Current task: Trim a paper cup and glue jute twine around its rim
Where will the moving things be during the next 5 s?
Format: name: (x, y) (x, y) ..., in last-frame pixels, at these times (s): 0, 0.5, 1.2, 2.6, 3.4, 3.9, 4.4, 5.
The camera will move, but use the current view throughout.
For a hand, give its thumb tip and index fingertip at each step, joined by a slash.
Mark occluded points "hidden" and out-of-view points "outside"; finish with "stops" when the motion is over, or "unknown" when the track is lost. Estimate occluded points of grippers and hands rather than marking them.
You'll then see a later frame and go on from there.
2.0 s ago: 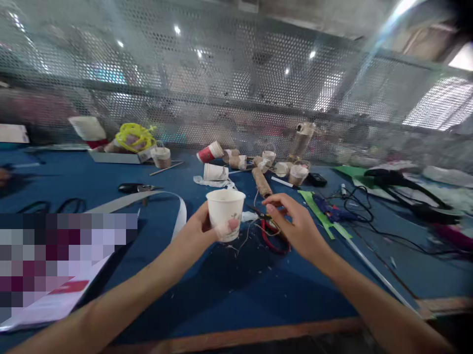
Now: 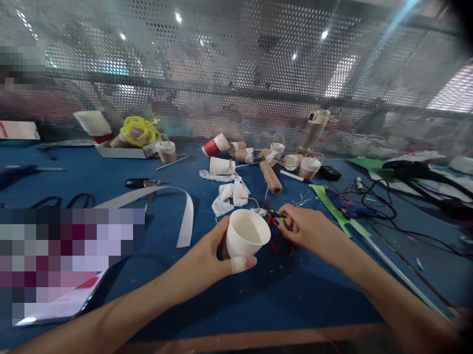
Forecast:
white printed paper cup: (245, 239) (249, 242) (241, 237) (257, 270) (259, 252) (260, 265) (259, 262) (252, 242)
red and yellow handled scissors: (279, 219) (291, 207) (299, 204) (292, 229) (291, 220) (290, 224) (290, 225) (287, 221)
left hand: (261, 259)/(253, 221) (263, 266)/(257, 231) (252, 234)/(252, 224) (262, 304)/(267, 251) (265, 278)/(263, 237) (269, 292)/(271, 248) (269, 300)/(269, 246) (258, 266)/(253, 224)
right hand: (284, 226)/(280, 219) (299, 210)/(295, 202) (289, 205)/(281, 196) (266, 250)/(269, 223) (269, 223)/(270, 212) (266, 240)/(268, 221) (267, 234)/(269, 218) (267, 224)/(266, 215)

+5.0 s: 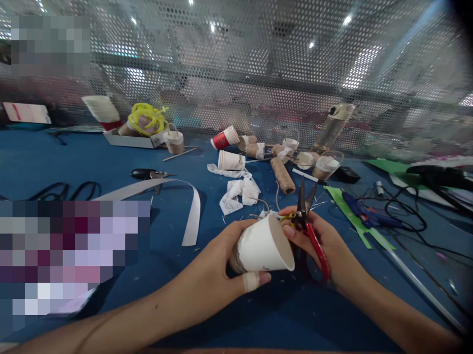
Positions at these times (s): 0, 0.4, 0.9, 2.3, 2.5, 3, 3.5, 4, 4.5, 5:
white printed paper cup: (263, 247) (274, 267) (266, 257) (283, 298) (282, 299) (278, 289) (282, 300) (283, 304) (281, 299) (272, 269)
red and yellow handled scissors: (305, 227) (310, 230) (316, 243) (306, 243) (308, 244) (305, 245) (307, 250) (308, 259) (304, 258) (304, 255)
left hand: (271, 276)/(265, 226) (276, 308)/(274, 235) (247, 271)/(268, 227) (260, 280)/(286, 271) (261, 286)/(281, 270) (259, 282)/(283, 260) (262, 299)/(286, 261) (263, 309)/(291, 265) (260, 323)/(289, 280) (260, 293)/(271, 239)
right hand: (281, 228)/(279, 217) (280, 236)/(285, 220) (290, 240)/(294, 229) (287, 237)/(288, 238) (285, 239)/(291, 241) (292, 239)/(287, 230) (290, 240)/(291, 241) (288, 244)/(293, 249) (287, 243)/(292, 244) (297, 238)/(292, 246)

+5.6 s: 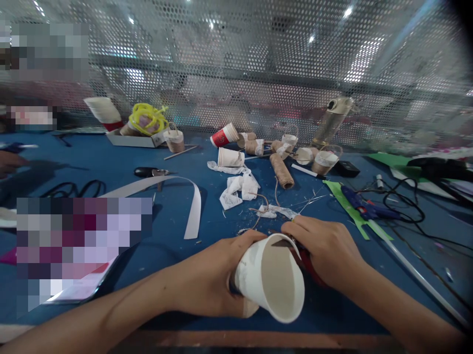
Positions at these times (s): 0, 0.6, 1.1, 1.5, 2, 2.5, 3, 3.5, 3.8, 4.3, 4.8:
white printed paper cup: (271, 277) (270, 257) (263, 259) (258, 255) (261, 268) (263, 259) (259, 253) (261, 266) (260, 272) (261, 251) (257, 252)
red and yellow handled scissors: (299, 250) (301, 246) (295, 248) (293, 241) (294, 245) (296, 247) (294, 246) (295, 247) (294, 253) (296, 243) (294, 244)
left hand: (252, 313)/(278, 252) (273, 305)/(271, 227) (251, 290)/(269, 232) (250, 288)/(269, 230) (257, 310)/(276, 245) (266, 309)/(274, 239) (254, 286)/(268, 232) (253, 302)/(265, 255) (255, 324)/(274, 260) (250, 275)/(274, 224) (243, 283)/(267, 247)
right hand: (291, 234)/(286, 239) (301, 234)/(285, 236) (298, 234)/(282, 235) (291, 225)/(277, 226) (290, 225)/(283, 234) (296, 231)/(284, 238) (296, 231)/(286, 237) (293, 231)/(286, 239) (291, 234)/(285, 243) (297, 229)/(288, 235) (297, 233)/(292, 241)

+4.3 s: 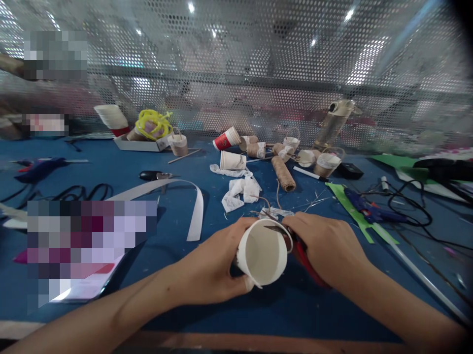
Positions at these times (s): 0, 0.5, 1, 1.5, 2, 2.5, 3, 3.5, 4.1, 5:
white printed paper cup: (262, 254) (258, 255) (262, 270) (264, 262) (263, 264) (263, 278) (263, 266) (258, 270) (262, 273) (264, 295)
red and yellow handled scissors: (298, 246) (296, 247) (298, 254) (302, 257) (304, 259) (306, 263) stops
left hand: (251, 277)/(275, 227) (244, 285)/(268, 250) (246, 302)/(270, 261) (262, 310)/(273, 250) (253, 299)/(275, 244) (248, 320)/(275, 266) (262, 324)/(274, 255) (263, 321)/(275, 258) (263, 335)/(275, 256) (261, 347)/(286, 265)
right hand: (298, 232)/(290, 238) (299, 236)/(294, 244) (296, 234)/(288, 242) (300, 238)/(286, 243) (298, 236)/(287, 243) (292, 236)/(287, 246) (299, 238)/(286, 245) (300, 236)/(289, 242) (300, 239)/(289, 247) (283, 237)/(293, 244)

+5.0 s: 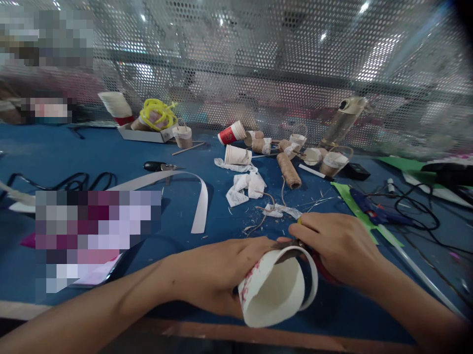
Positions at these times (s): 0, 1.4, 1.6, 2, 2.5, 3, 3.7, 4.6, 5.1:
white printed paper cup: (271, 289) (270, 261) (272, 268) (273, 282) (274, 295) (275, 298) (275, 286) (278, 245) (266, 226)
red and yellow handled scissors: (314, 258) (317, 256) (317, 261) (310, 266) (305, 273) (305, 275) (307, 263) (319, 228) (318, 226)
curled white cup rim strip: hidden hidden hidden hidden hidden hidden (325, 297) (286, 296) (286, 296)
left hand: (266, 339)/(293, 261) (270, 308)/(287, 247) (270, 314)/(284, 256) (264, 334)/(288, 268) outside/(283, 295) outside/(279, 302) (265, 338)/(288, 272) (281, 283)/(281, 217) (274, 239)/(275, 218)
right hand: (290, 234)/(299, 241) (305, 235)/(296, 244) (301, 239)/(292, 245) (293, 241)/(294, 249) (281, 253)/(295, 263) (283, 253)/(294, 265) (291, 246)/(291, 254) (282, 228)/(286, 227) (290, 212)/(288, 231)

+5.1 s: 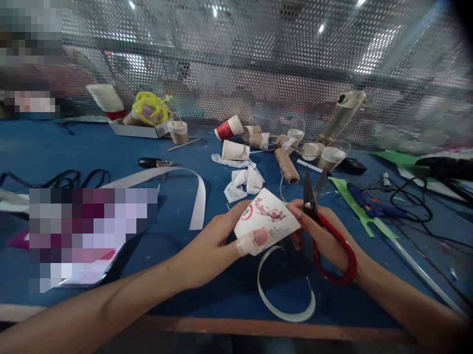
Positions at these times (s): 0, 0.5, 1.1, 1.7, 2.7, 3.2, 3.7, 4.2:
white printed paper cup: (265, 221) (263, 216) (258, 213) (259, 214) (259, 215) (262, 214) (262, 219) (263, 225)
red and yellow handled scissors: (317, 220) (322, 219) (302, 230) (300, 231) (299, 232) (310, 231) (321, 222) (315, 222)
left hand: (273, 234)/(273, 213) (257, 209)/(275, 219) (272, 231)/(262, 201) (271, 233)/(262, 206) (270, 234)/(260, 204) (275, 234)/(262, 203) (274, 244)/(259, 208) (280, 251)/(270, 214)
right hand: (289, 207)/(287, 226) (295, 207)/(292, 228) (293, 222)/(290, 223) (290, 223)/(292, 228) (291, 224)/(293, 229) (291, 220)/(294, 231) (292, 210)/(285, 219) (291, 210)/(283, 208)

